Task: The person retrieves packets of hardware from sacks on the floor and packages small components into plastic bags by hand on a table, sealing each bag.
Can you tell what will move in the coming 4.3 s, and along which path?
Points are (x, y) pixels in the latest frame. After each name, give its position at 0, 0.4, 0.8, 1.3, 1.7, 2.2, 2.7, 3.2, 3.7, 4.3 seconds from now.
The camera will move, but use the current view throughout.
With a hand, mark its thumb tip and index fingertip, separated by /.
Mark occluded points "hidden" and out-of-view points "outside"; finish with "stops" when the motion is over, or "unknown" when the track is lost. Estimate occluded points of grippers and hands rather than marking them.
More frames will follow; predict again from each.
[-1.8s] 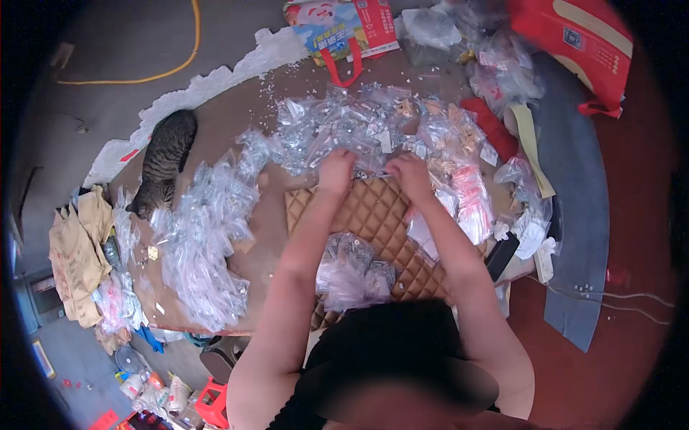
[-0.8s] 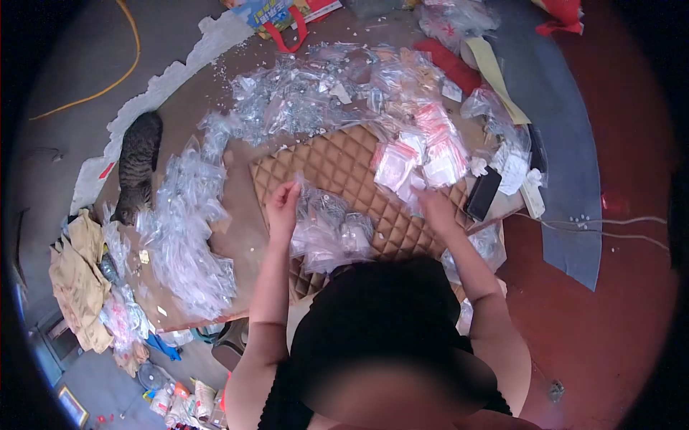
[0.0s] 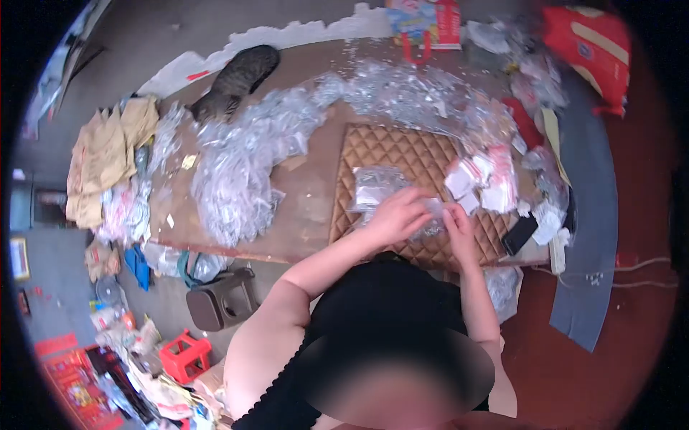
small hardware packets with white label: (433, 211) (416, 212) (452, 225) (461, 230) (448, 209) (390, 209) hidden hidden hidden hidden
clear zip bag: hidden hidden (265, 152) (381, 183) (390, 192) (387, 211) (388, 214) (384, 212) (398, 218) (395, 207)
left hand: (427, 217)/(424, 210) (356, 184)/(348, 170) (263, 157)/(266, 143) (355, 194)/(365, 187) (384, 212)/(386, 205) (381, 227)/(392, 223) (368, 220)/(383, 216) (370, 212)/(375, 204) (399, 213)/(399, 204) (377, 195)/(374, 193)
right hand: (445, 215)/(443, 208) (417, 215)/(419, 202) (453, 231)/(454, 222) (464, 233)/(465, 226) (459, 212)/(461, 203) (403, 223)/(396, 204) (406, 227)/(403, 221) (406, 216)/(403, 210) (411, 210)/(414, 204) (422, 207)/(426, 200)

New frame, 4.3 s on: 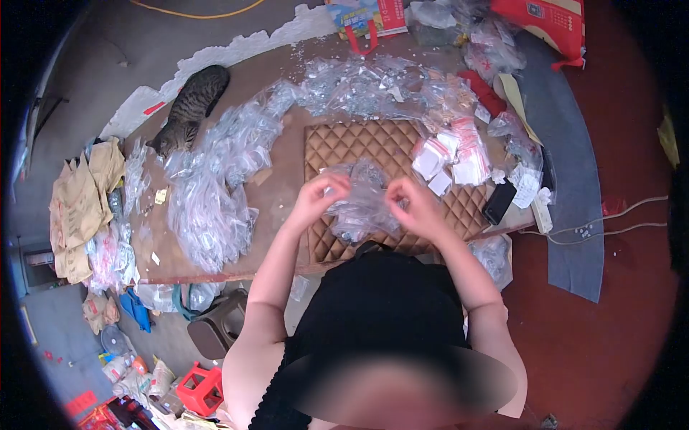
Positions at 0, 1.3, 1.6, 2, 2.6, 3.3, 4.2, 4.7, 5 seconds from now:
small hardware packets with white label: hidden (379, 127) (377, 138) (356, 150) (411, 200) (368, 206) (433, 204) (436, 210) (389, 192)
clear zip bag: hidden hidden hidden hidden hidden hidden (218, 233) (310, 188) (365, 195)
left hand: (344, 193)/(341, 192) (372, 120)/(374, 117) (366, 143)/(368, 139) (347, 152)/(348, 150) (400, 205)/(402, 199) (370, 202)/(372, 197) (227, 248)/(224, 236) (286, 212)/(290, 205) (352, 218)/(357, 213)
right hand: (390, 197)/(393, 189) (395, 124)/(392, 119) (445, 118)/(446, 113) (451, 147)/(449, 138) (421, 198)/(424, 189) (375, 215)/(367, 202) (438, 210)/(436, 204) (440, 214)/(439, 209) (398, 198)/(399, 184)

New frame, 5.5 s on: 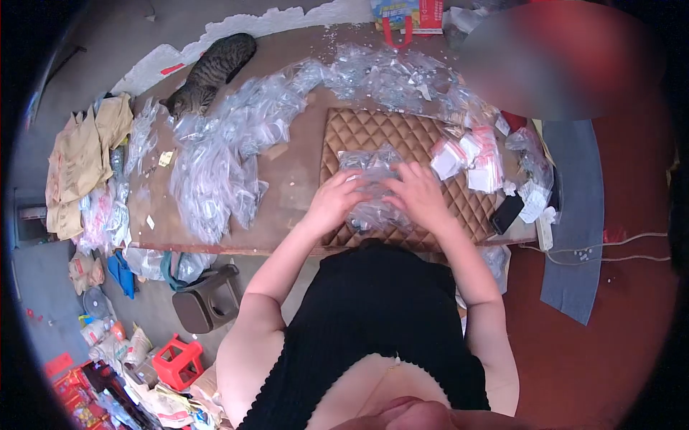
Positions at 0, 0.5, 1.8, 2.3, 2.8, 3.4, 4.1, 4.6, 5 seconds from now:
clear zip bag: (374, 190) (375, 196) (392, 169) (402, 170) hidden hidden hidden hidden hidden
small hardware packets with white label: hidden hidden hidden hidden (415, 93) (398, 134) (412, 137) (387, 137) (387, 143)
left hand: (357, 203)/(367, 196) (361, 201)/(368, 193) (372, 155)/(369, 149) (384, 180)/(387, 165) (404, 161)/(402, 153) (396, 135)/(398, 137) (404, 146)/(407, 140) (381, 142)/(384, 141) (377, 144)/(384, 144)
right hand: (395, 194)/(388, 180) (396, 199)/(388, 191) (420, 171)/(424, 162) (444, 176)/(441, 169) (413, 98)/(415, 95) (459, 106)/(461, 102) (448, 104)/(451, 103) (478, 118)/(479, 111) (462, 210)/(454, 189)

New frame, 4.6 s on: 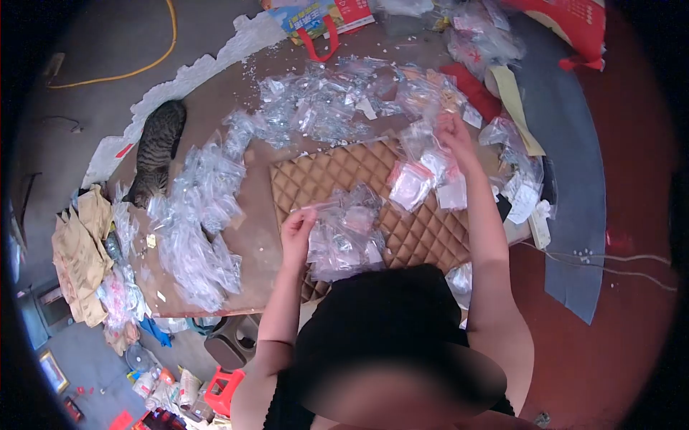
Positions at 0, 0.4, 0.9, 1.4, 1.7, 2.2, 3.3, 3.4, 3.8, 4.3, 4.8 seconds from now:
small hardware packets with white label: (322, 206) (320, 220) (339, 248) (355, 255) (342, 277) (354, 284) (414, 257) (413, 258) (420, 247) hidden hidden
clear zip bag: hidden hidden hidden hidden hidden hidden (252, 270) (286, 272) (316, 252) (328, 271) (324, 276)
left hand: (317, 216)/(320, 211) (309, 227)/(318, 221) (328, 255)/(335, 248) (344, 260)/(350, 247) (318, 259)/(351, 258) (349, 284)/(354, 277) (234, 278)/(235, 263) (259, 283)/(267, 272) (310, 266)/(311, 258) (329, 291)/(336, 286) (309, 283)/(312, 275)
right hand: (434, 133)/(433, 121) (436, 236)/(423, 216) (427, 226)/(432, 220) (372, 272)/(369, 264) (359, 296)/(357, 295) (358, 296)/(353, 280) (415, 263)/(416, 257) (414, 265)/(415, 258) (417, 253)/(419, 246) (336, 266)/(336, 259) (342, 272)/(339, 269)

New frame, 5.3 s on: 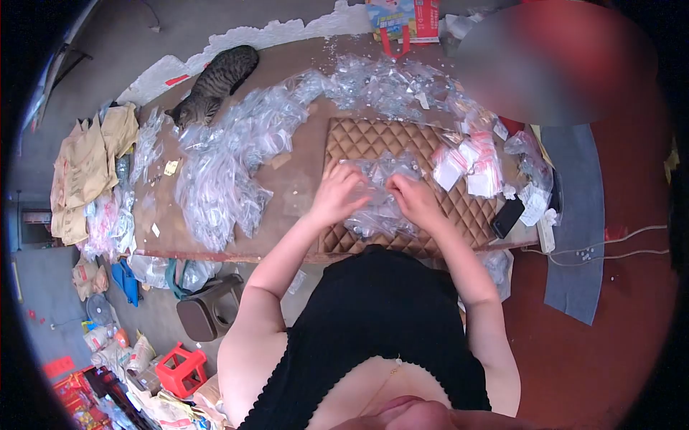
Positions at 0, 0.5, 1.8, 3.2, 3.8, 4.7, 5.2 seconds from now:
small hardware packets with white label: hidden hidden (396, 131) (367, 158) (432, 201) (440, 221) (401, 193)
clear zip bag: hidden hidden hidden hidden hidden (251, 195) (388, 200)
left hand: (368, 198)/(365, 191) (366, 190)/(365, 184) (391, 131)/(392, 124) (370, 167)/(369, 169) (416, 212)/(420, 206) (251, 204)/(252, 203) (382, 211)/(393, 207)
right hand: (392, 193)/(393, 188) (396, 193)/(399, 187) (415, 123)/(411, 118) (465, 225)/(458, 204) (437, 209)/(439, 198) (451, 217)/(450, 213) (412, 191)/(412, 179)

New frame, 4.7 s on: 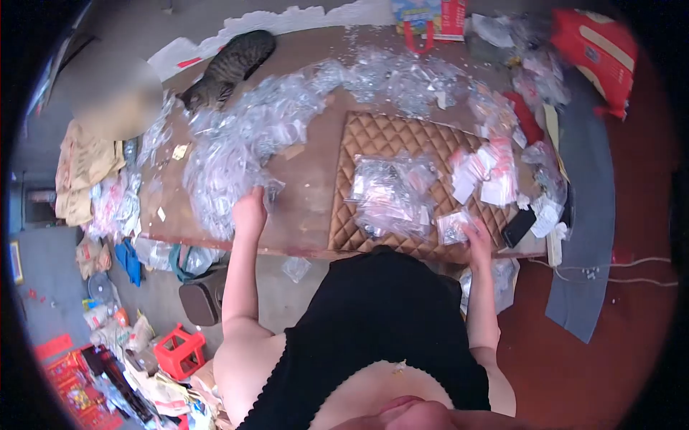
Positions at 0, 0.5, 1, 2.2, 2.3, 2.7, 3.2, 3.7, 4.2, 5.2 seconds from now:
small hardware packets with white label: (453, 227) (419, 199) hidden hidden hidden hidden hidden hidden hidden hidden
clear zip bag: (262, 187) (405, 205) (404, 220) (413, 203) (405, 200) (413, 192) (414, 191) hidden hidden hidden
small clear hardware packet: hidden hidden hidden hidden hidden hidden hidden (434, 109) (421, 128) (401, 158)
left hand: (261, 197)/(263, 195) (398, 216)/(410, 213) (397, 221)/(410, 219) (402, 197)/(404, 193) (386, 187)/(386, 181) (388, 184)/(388, 182) (399, 192)/(400, 182) (431, 117)/(431, 118) (420, 129)/(420, 124) (404, 166)/(406, 160)
right hand: (465, 224)/(464, 220) (430, 197)/(431, 185) (416, 222)/(408, 211) (429, 206)/(433, 199) (429, 205)/(434, 200) (439, 196)/(441, 189) (463, 129)/(464, 125) (444, 107)/(444, 106) (453, 93)/(453, 93) (469, 197)/(475, 185)

